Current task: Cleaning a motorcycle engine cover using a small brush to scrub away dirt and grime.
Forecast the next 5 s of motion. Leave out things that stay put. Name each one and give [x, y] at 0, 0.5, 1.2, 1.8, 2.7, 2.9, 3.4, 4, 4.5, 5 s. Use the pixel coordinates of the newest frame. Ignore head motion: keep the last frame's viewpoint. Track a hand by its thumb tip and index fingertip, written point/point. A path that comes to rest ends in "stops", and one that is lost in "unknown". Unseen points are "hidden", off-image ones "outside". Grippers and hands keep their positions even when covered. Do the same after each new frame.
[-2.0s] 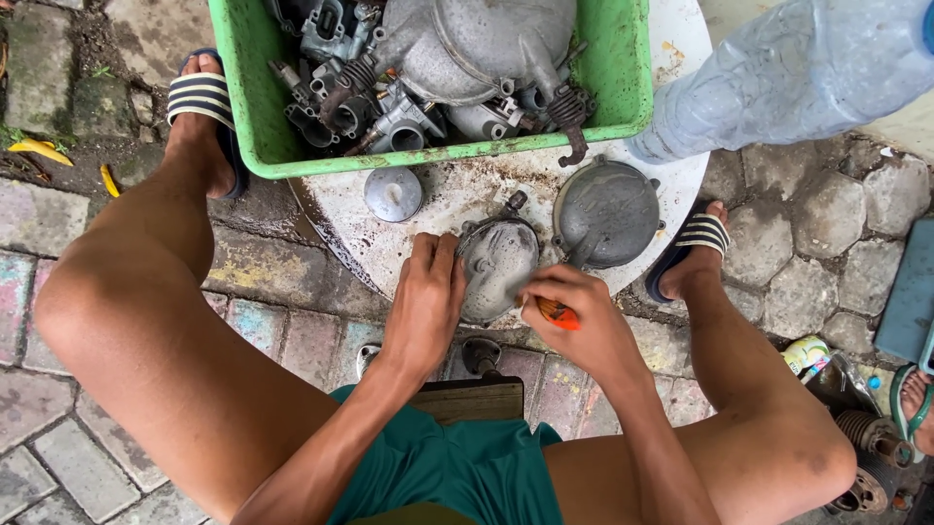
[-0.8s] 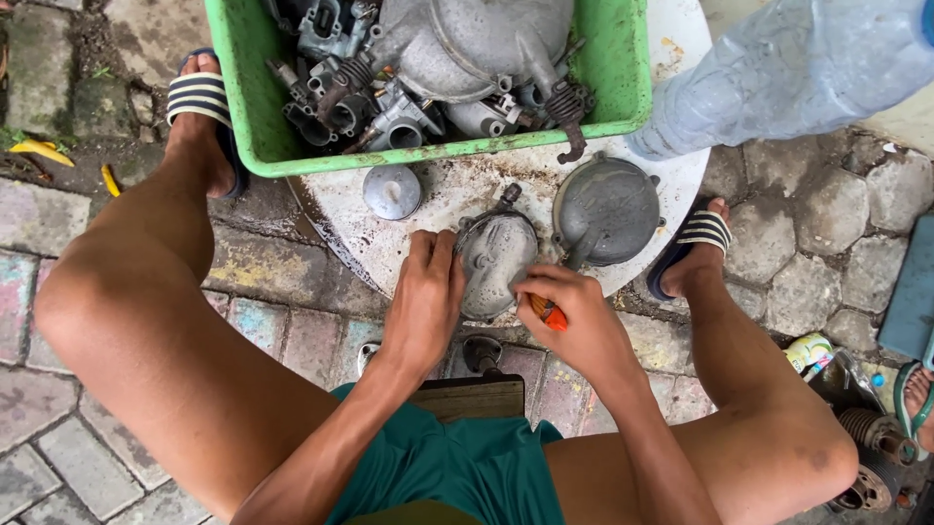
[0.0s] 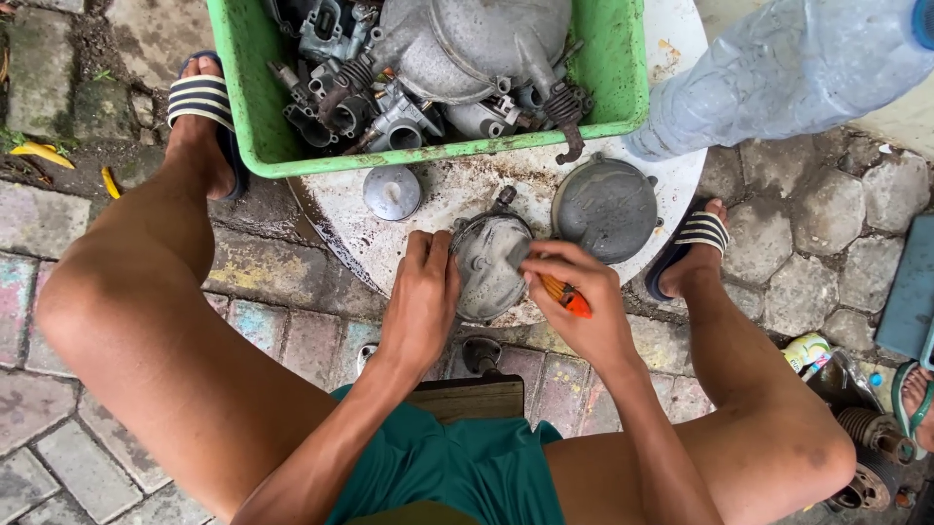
small orange-handled brush: [555, 287] [545, 291] [546, 295] [541, 303] [538, 292] [547, 295] [549, 292] [549, 292] [552, 283] [547, 297]
right hand: [530, 281]/[518, 271] [530, 290]/[511, 271] [525, 287]/[520, 274] [512, 306]/[502, 297] [519, 284]/[506, 270] [529, 288]/[515, 277] [531, 285]/[521, 272] [522, 290]/[517, 277] [533, 284]/[518, 269] [528, 297]/[510, 289]

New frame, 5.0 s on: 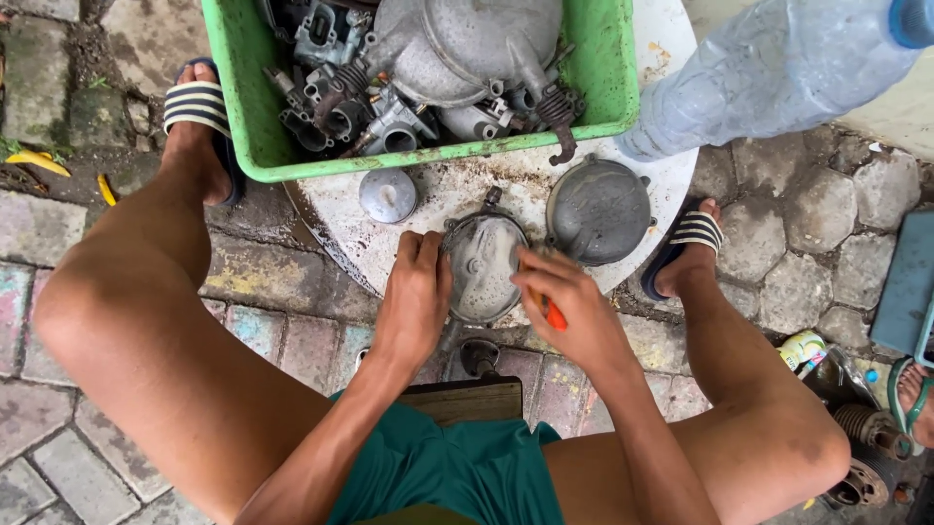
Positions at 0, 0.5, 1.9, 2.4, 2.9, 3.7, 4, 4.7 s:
small orange-handled brush: [543, 296] [533, 290] [542, 288] [528, 281] [494, 316] [507, 244] [491, 267] [468, 299]
round metal engine cover (hollow side up): [485, 267] [482, 268] [470, 272] [468, 269] [473, 269] [469, 272] [465, 270] [468, 263]
left hand: [439, 266]/[445, 247] [435, 266]/[441, 245] [416, 264]/[422, 250] [422, 265]/[421, 250] [424, 265]/[422, 259] [419, 260]/[421, 252] [417, 258]/[424, 245] [421, 258]/[431, 239]
right hand: [525, 296]/[507, 289] [519, 297]/[499, 288] [524, 289]/[510, 277] [511, 278]/[501, 264] [476, 315]/[461, 311] [472, 234]/[477, 223] [474, 261]/[479, 234] [450, 281]/[447, 246]

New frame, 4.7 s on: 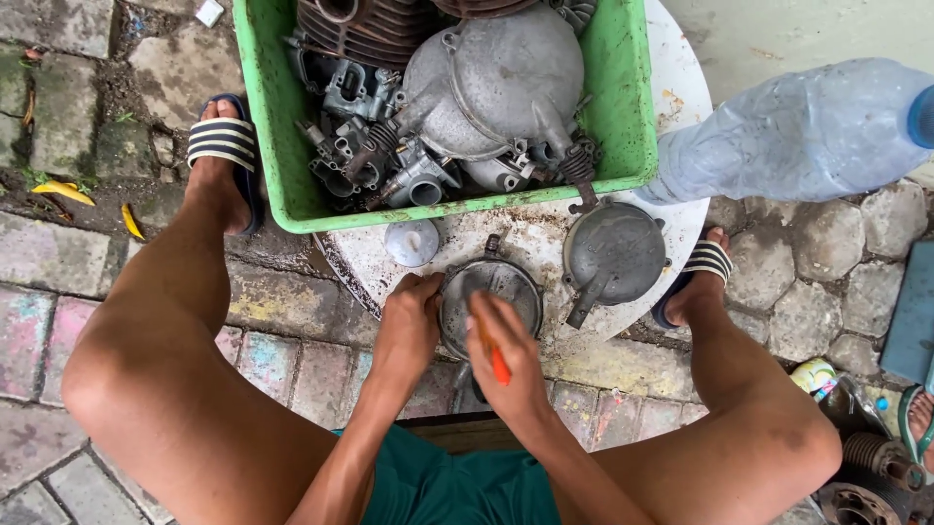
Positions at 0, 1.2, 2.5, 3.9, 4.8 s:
small orange-handled brush: [492, 347] [510, 321] [520, 320] [519, 331] [514, 319]
right hand: [474, 329]/[471, 295] [493, 310]/[486, 291] [510, 309]/[514, 281] [495, 320]/[484, 306] [504, 324]/[503, 291]

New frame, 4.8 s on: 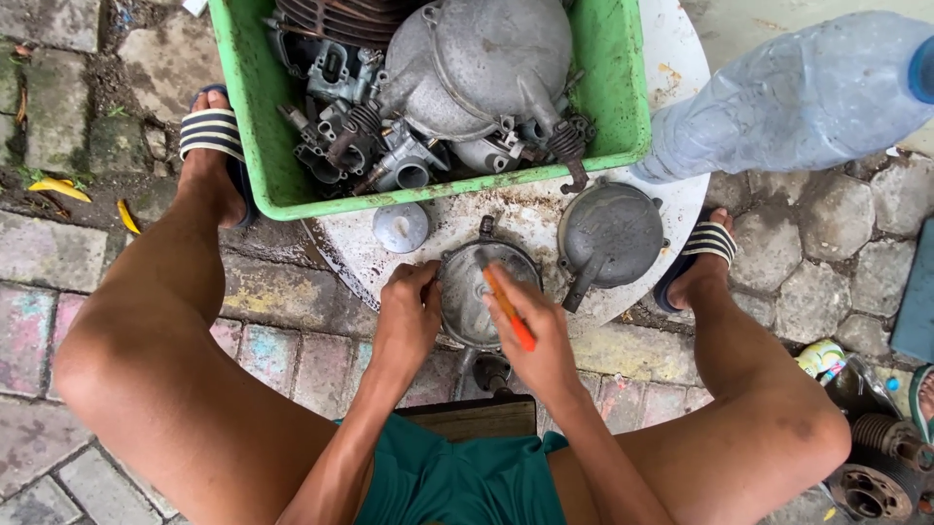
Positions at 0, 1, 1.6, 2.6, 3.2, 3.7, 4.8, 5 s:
small orange-handled brush: [504, 302] [487, 320] [481, 325] [520, 323] [496, 314] [508, 335] [490, 325] [509, 335]
right hand: [494, 308]/[492, 273] [467, 309]/[471, 283] [463, 314]/[467, 284] [502, 335]/[486, 323] [473, 314]/[463, 290] [491, 340]/[473, 334] [461, 325]/[451, 314] [469, 326]/[473, 349]

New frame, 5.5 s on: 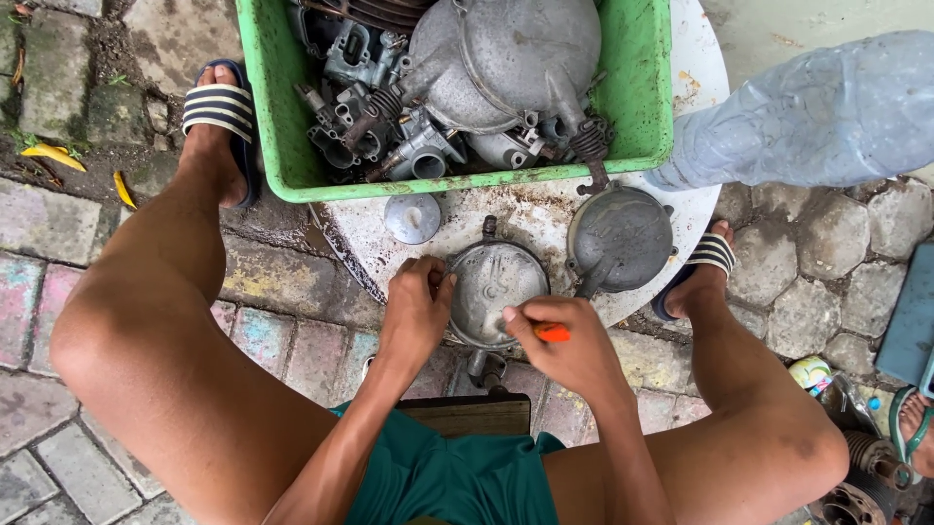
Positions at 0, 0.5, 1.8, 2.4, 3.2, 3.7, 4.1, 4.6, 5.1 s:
small orange-handled brush: [539, 330] [530, 316] [516, 324] [565, 324] [541, 333] [525, 316] stops
left hand: [452, 281]/[446, 275] [462, 277]/[457, 272] [463, 272]/[462, 265] [465, 274]/[462, 267] [455, 268]/[453, 263] stops
right hand: [506, 319]/[519, 354] [501, 302]/[497, 294] [497, 295]/[487, 288] [553, 321]/[538, 306] [521, 321]/[507, 320] [506, 306]/[496, 293] [502, 304]/[493, 292] [508, 294]/[501, 278] [504, 294]/[499, 279]

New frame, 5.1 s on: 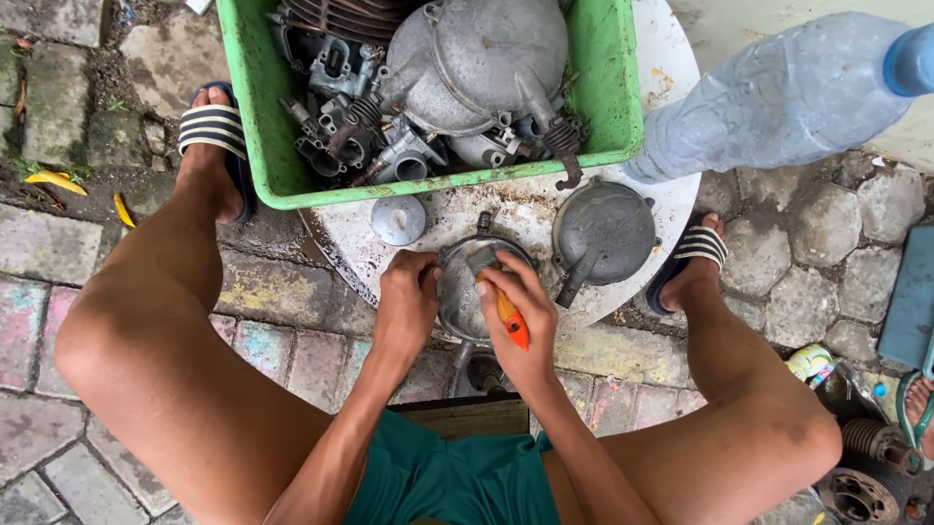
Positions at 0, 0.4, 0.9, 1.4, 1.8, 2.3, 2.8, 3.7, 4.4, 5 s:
small orange-handled brush: [504, 302] [501, 310] [500, 310] [511, 312] [510, 321] [516, 322] [519, 323] [501, 320] stops
right hand: [487, 288]/[481, 273] [475, 297]/[467, 289] [477, 296]/[468, 292] [488, 298]/[477, 304] [484, 315]/[475, 320] [498, 312]/[487, 321] [501, 310]/[490, 324] [477, 310]/[467, 301] [477, 300]/[472, 284] [474, 313]/[465, 313]

